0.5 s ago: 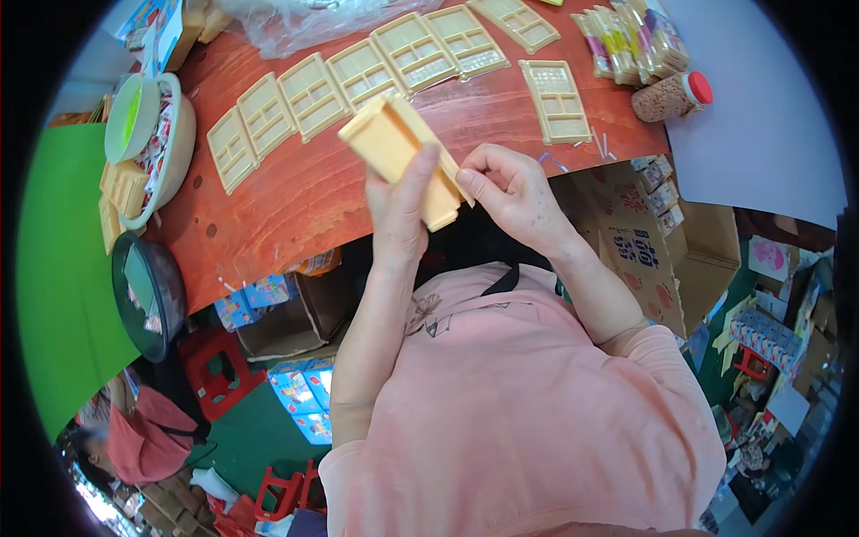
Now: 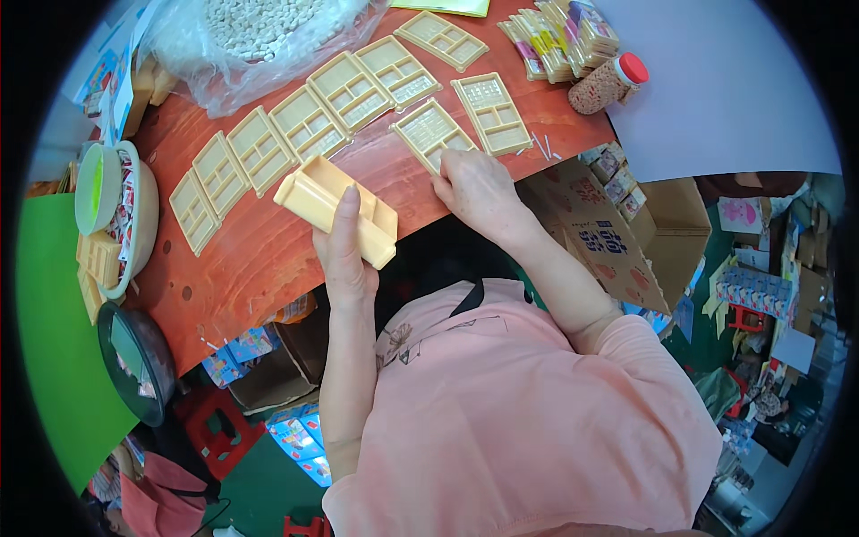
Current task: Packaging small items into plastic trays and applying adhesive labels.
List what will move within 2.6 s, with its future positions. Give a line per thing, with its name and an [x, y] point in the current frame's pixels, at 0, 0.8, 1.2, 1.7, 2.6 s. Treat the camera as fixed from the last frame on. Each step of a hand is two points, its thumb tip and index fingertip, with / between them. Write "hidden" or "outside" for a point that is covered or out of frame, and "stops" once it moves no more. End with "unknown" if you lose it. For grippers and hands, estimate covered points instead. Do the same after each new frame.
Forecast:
stack of beige plastic trays: [336, 212] [320, 218] [306, 238] [288, 274] [128, 322]
beige plastic compartment tray: hidden [326, 203] [358, 175] [330, 190] [330, 190]
left hand: [350, 191]/[338, 179] [338, 197]/[327, 185] [296, 221]/[298, 204] [257, 271]/[269, 250] [114, 334]/[121, 338]
right hand: [439, 179]/[456, 179] [378, 217]/[383, 221] [394, 199]/[411, 195] [362, 207]/[379, 202] [352, 266]/[363, 254]

